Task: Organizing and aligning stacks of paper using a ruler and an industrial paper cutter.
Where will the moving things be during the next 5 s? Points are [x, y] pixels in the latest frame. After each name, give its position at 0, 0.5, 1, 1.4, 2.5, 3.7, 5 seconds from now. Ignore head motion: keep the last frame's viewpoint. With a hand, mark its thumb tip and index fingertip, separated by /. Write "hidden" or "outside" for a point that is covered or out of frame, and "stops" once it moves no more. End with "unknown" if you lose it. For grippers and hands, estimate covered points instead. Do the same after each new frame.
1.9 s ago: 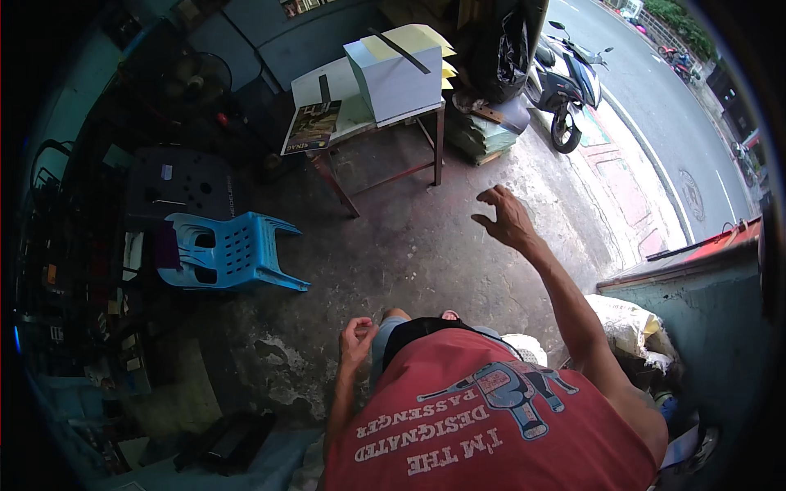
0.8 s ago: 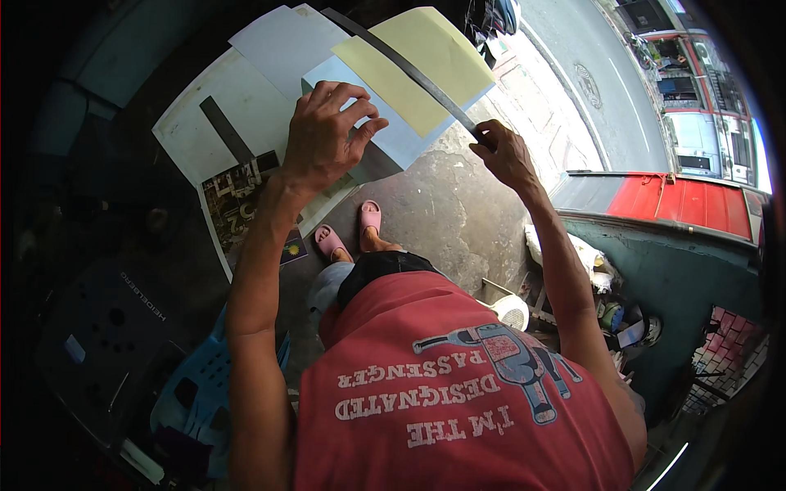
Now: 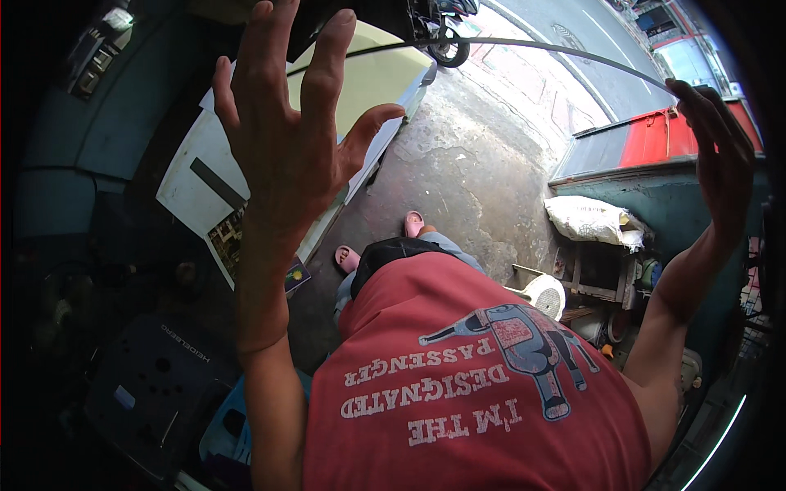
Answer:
long metal ruler: [491, 41] [329, 6] outside [415, 37] [371, 109] [360, 116] [377, 94]
left hand: [395, 87]/[365, 21] [474, 101]/[469, 119] [477, 108]/[468, 116] [427, 127]/[398, 129] [367, 158]/[339, 157] [373, 160]/[335, 151] [370, 159]/[341, 154]

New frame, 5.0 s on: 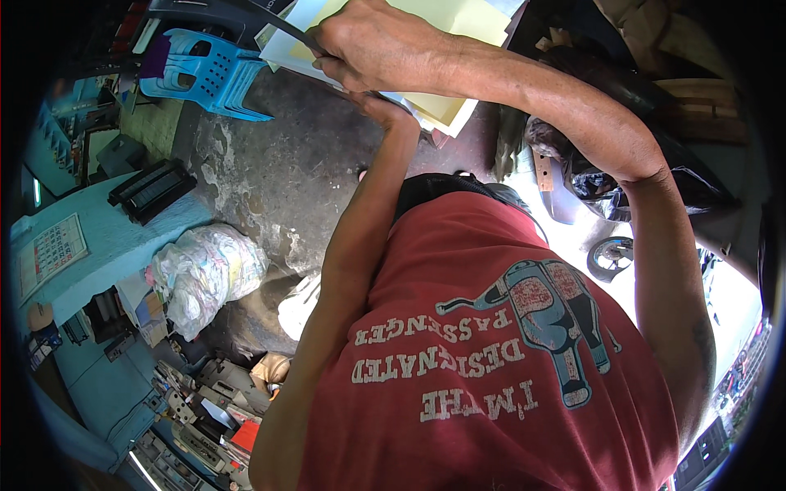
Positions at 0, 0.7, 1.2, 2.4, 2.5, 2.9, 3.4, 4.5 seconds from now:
long metal ruler: [307, 39] [311, 38] [347, 55] [320, 32] [319, 31] [295, 19] [277, 18] outside
left hand: [343, 86]/[360, 64] [344, 85]/[362, 62] [366, 79]/[367, 77] [332, 83]/[338, 77] [330, 80]/[338, 75] [316, 69]/[323, 71] [303, 65]/[313, 65] [281, 84]/[291, 77]
right hand: [343, 64]/[348, 61] [345, 79]/[348, 76] [363, 89]/[371, 75] [330, 59]/[329, 55] [324, 52]/[325, 48] [291, 46]/[294, 43] [272, 43]/[275, 42] outside

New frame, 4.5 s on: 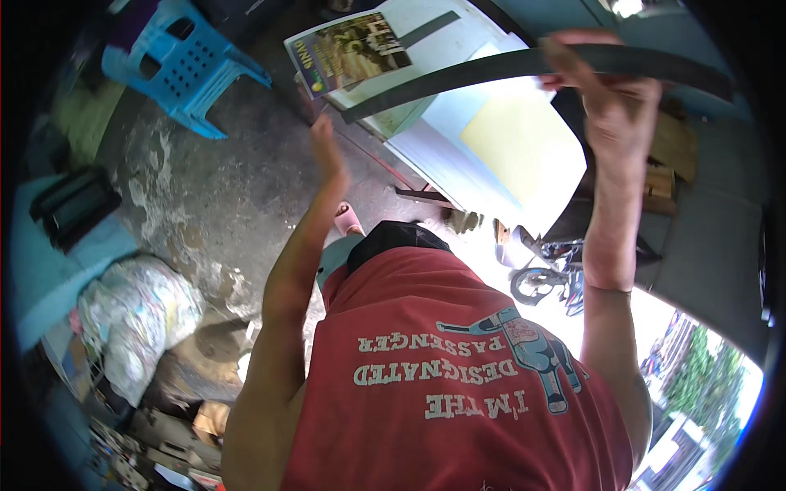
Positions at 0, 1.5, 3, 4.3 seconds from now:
long metal ruler: [534, 61] [488, 367] [450, 227] [508, 122]
left hand: [322, 122]/[326, 114] [437, 65]/[451, 49] [412, 133]/[424, 132] [410, 132]/[425, 133]
right hand: [556, 56]/[548, 42] [518, 393]/[511, 366] [434, 231]/[427, 232] [499, 144]/[511, 142]

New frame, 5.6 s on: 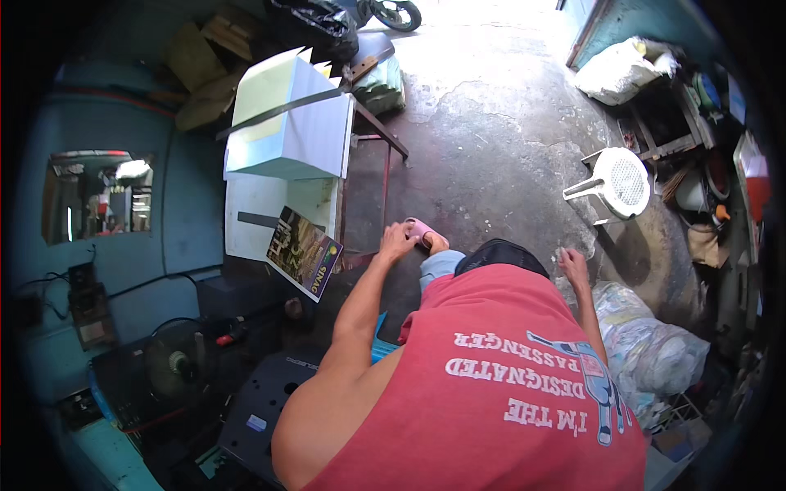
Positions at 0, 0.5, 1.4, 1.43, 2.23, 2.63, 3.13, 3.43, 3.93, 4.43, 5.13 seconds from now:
left hand: [419, 236]/[412, 223] [555, 256]/[547, 248] [707, 252]/[701, 250] [713, 258]/[707, 256] [755, 301]/[746, 307] [759, 302]/[749, 305] stops
right hand: [561, 248]/[559, 254] [608, 307]/[602, 312] [687, 341]/[682, 344] [691, 342]/[686, 345] [749, 341]/[746, 337] [750, 332]/[747, 325] [756, 323]/[750, 320] unknown

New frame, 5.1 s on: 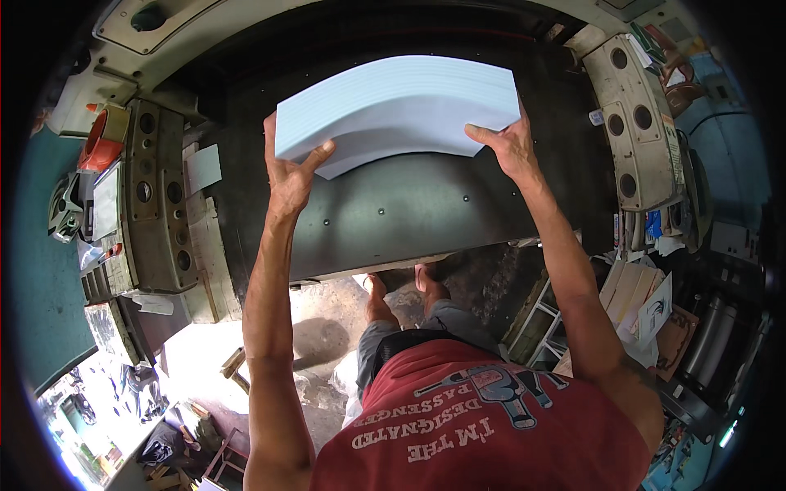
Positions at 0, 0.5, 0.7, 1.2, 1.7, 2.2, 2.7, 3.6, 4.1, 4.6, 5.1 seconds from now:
light blue paper stack: [395, 110] [399, 123] [402, 118] [402, 123] [401, 125] [412, 132] [360, 219] [236, 470] outside outside outside
left hand: [333, 141]/[295, 110] [342, 152]/[306, 122] [346, 142]/[310, 120] [345, 155]/[303, 126] [349, 159]/[322, 136] [324, 101]/[325, 115] [275, 225]/[287, 220] [246, 476]/[252, 465] outside outside outside
right hand: [465, 127]/[480, 92] [454, 143]/[480, 106] [463, 138]/[487, 106] [462, 146]/[481, 116] [462, 150]/[474, 125] [484, 101]/[475, 104] [428, 164]/[434, 160] [207, 447]/[212, 436] [204, 478]/[208, 469] outside outside

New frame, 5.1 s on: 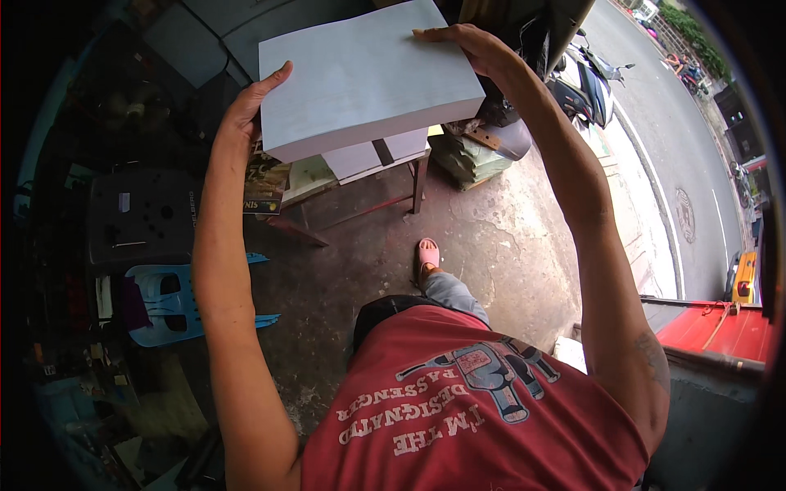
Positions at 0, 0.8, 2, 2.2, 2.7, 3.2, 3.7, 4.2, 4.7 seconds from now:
light blue paper stack: [366, 81] [350, 90] [345, 97] [346, 99] [344, 101] [350, 94] stops
left hand: [291, 61]/[304, 76] [291, 77]/[291, 90] [292, 89]/[292, 104] [293, 88]/[295, 102] [291, 90]/[294, 102] [301, 83]/[302, 97] stops
right hand: [426, 33]/[414, 35] [384, 41]/[380, 49] [378, 50]/[382, 56] [383, 53]/[392, 60] [383, 65]/[384, 64] [385, 58]/[390, 64] [387, 54]/[395, 67] stops

